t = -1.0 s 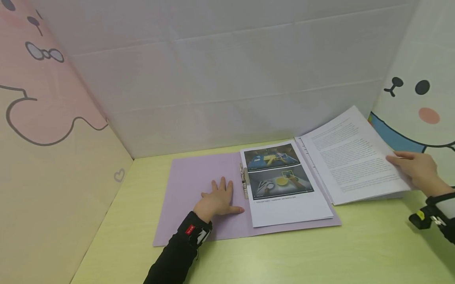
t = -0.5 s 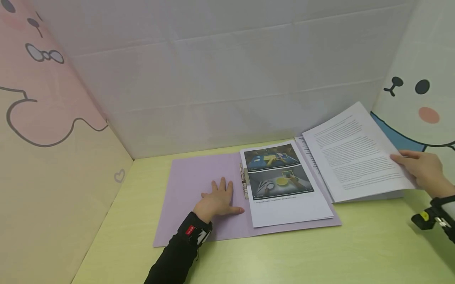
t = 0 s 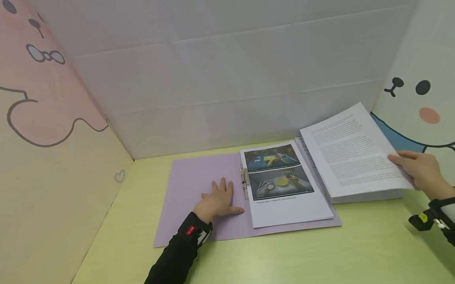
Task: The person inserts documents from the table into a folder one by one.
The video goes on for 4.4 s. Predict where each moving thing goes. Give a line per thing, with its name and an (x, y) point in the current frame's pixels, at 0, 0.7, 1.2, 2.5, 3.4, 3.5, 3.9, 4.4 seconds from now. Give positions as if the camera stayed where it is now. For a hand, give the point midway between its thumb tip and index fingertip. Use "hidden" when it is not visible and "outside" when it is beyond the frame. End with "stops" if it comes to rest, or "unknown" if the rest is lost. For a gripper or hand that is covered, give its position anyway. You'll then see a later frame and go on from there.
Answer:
sheet with dense black text: (353, 152) (337, 154) (325, 156) (303, 166) (294, 171) (292, 171) (287, 175) (284, 180)

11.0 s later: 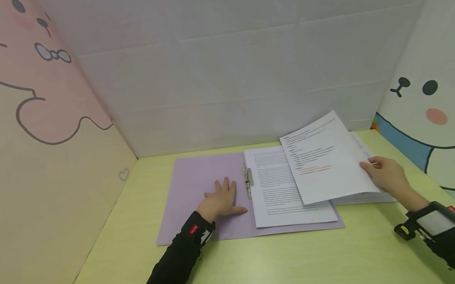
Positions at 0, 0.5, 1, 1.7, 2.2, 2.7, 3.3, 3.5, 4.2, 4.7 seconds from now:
sheet with black and red text: (328, 159) (317, 163) (307, 167) (296, 173) (292, 177) (289, 182) stops
right hand: (365, 162) (351, 164) (339, 167) (324, 173) (320, 177) (315, 180) (314, 184) (319, 185) (360, 175) (388, 176)

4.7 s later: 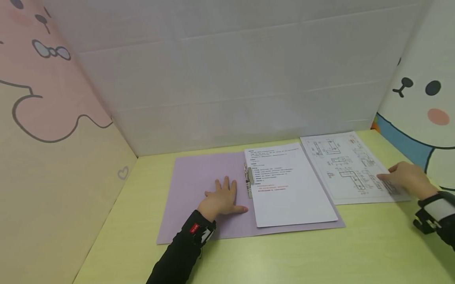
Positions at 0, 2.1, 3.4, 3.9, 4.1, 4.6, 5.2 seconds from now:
sheet with technical drawings: (353, 167) hidden (361, 168) (363, 166) (362, 164) (356, 159) (344, 159)

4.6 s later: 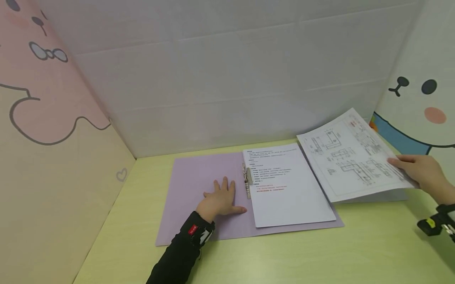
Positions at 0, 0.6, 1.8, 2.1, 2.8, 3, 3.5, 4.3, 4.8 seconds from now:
sheet with technical drawings: (353, 157) (340, 156) (321, 163) (313, 165) (301, 170) (297, 171) (289, 176) (287, 182) (286, 183)
right hand: (394, 160) (378, 159) (353, 165) (344, 167) (328, 169) (324, 170) (315, 175) (312, 181) (319, 183)

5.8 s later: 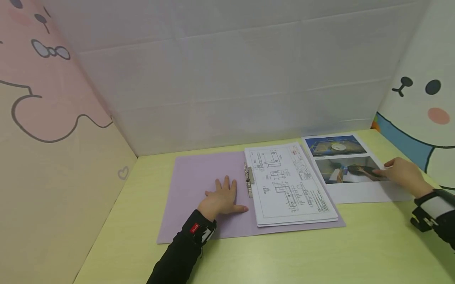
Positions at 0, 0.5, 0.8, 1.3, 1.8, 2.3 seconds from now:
right hand: (381, 170) (382, 171) (383, 169) (381, 168) (384, 165) (391, 164)

